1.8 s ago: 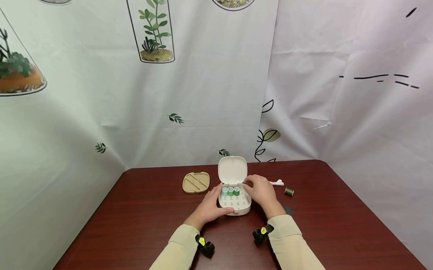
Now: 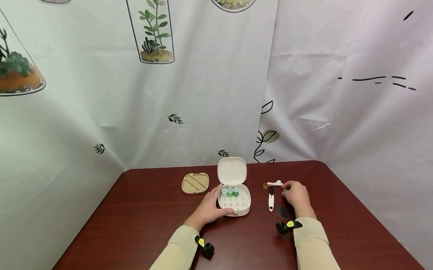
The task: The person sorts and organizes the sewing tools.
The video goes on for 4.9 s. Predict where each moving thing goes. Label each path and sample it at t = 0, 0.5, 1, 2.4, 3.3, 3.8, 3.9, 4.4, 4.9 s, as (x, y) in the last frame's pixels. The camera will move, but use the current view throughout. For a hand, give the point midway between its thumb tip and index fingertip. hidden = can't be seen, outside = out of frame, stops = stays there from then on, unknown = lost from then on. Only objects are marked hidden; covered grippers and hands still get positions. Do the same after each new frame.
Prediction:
dark olive thread spool: (285, 190) (282, 184) (267, 183) (242, 189) stops
right hand: (282, 193) (278, 186) (263, 184) (239, 193) (238, 195) (239, 191) (240, 186) (235, 193) (232, 200)

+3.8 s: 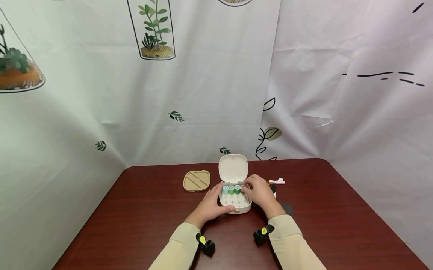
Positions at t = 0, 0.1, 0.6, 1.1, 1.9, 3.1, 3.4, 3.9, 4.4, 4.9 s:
tan divider tray: (197, 180) (197, 180) (197, 180) (197, 180) (200, 180) (205, 179) (213, 182) (227, 190) (234, 193) (237, 194)
right hand: (240, 190) (241, 184) (236, 191) (234, 198) stops

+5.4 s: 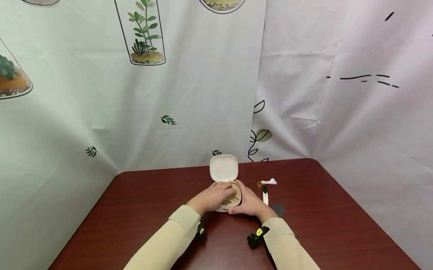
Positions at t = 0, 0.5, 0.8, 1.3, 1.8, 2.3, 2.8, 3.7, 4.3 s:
white thread snips with black cap: (265, 197) (265, 197) (265, 197) (265, 197) (265, 197) (265, 197) (265, 196) (254, 188) (234, 189)
left hand: (230, 202) (226, 191) (215, 189) (214, 196) (215, 197) (215, 196) (218, 195) stops
right hand: (227, 197) (228, 197) (227, 197) (227, 197) (229, 196) (259, 187) (266, 193) (252, 191) (234, 193)

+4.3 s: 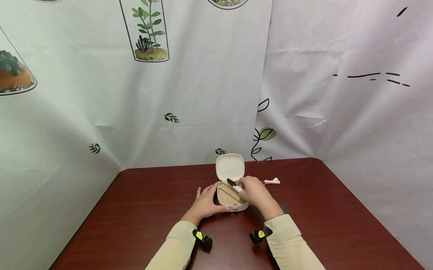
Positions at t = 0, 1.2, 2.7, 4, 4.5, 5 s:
small pale pink stick tool: (271, 182) (271, 182) (269, 182) (261, 176) (246, 180) (236, 186)
right hand: (238, 192) (233, 198) (269, 185) (261, 176) (244, 180) (236, 188)

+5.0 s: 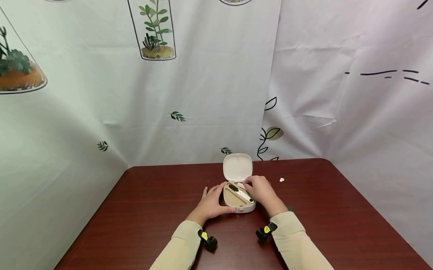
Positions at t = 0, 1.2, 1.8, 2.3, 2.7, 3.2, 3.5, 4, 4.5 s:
gold thimble ring: hidden hidden (268, 183) (265, 182) (256, 185) (253, 188) (252, 188) (252, 190) (253, 194)
right hand: (242, 188) (255, 177) (266, 183) (263, 184) (253, 187) (250, 193) (249, 194) (249, 196) (254, 187)

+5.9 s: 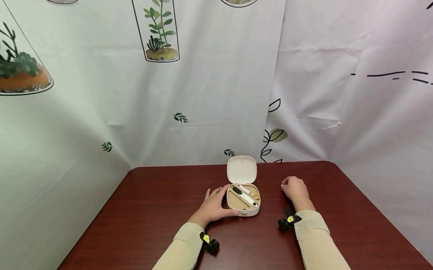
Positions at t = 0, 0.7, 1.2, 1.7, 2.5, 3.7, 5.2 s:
small white needle threader: (283, 184) (279, 185) (269, 180) (258, 180) (247, 186) stops
right hand: (283, 187) (278, 187) (269, 181) (258, 180) (247, 188) (262, 183) (289, 211)

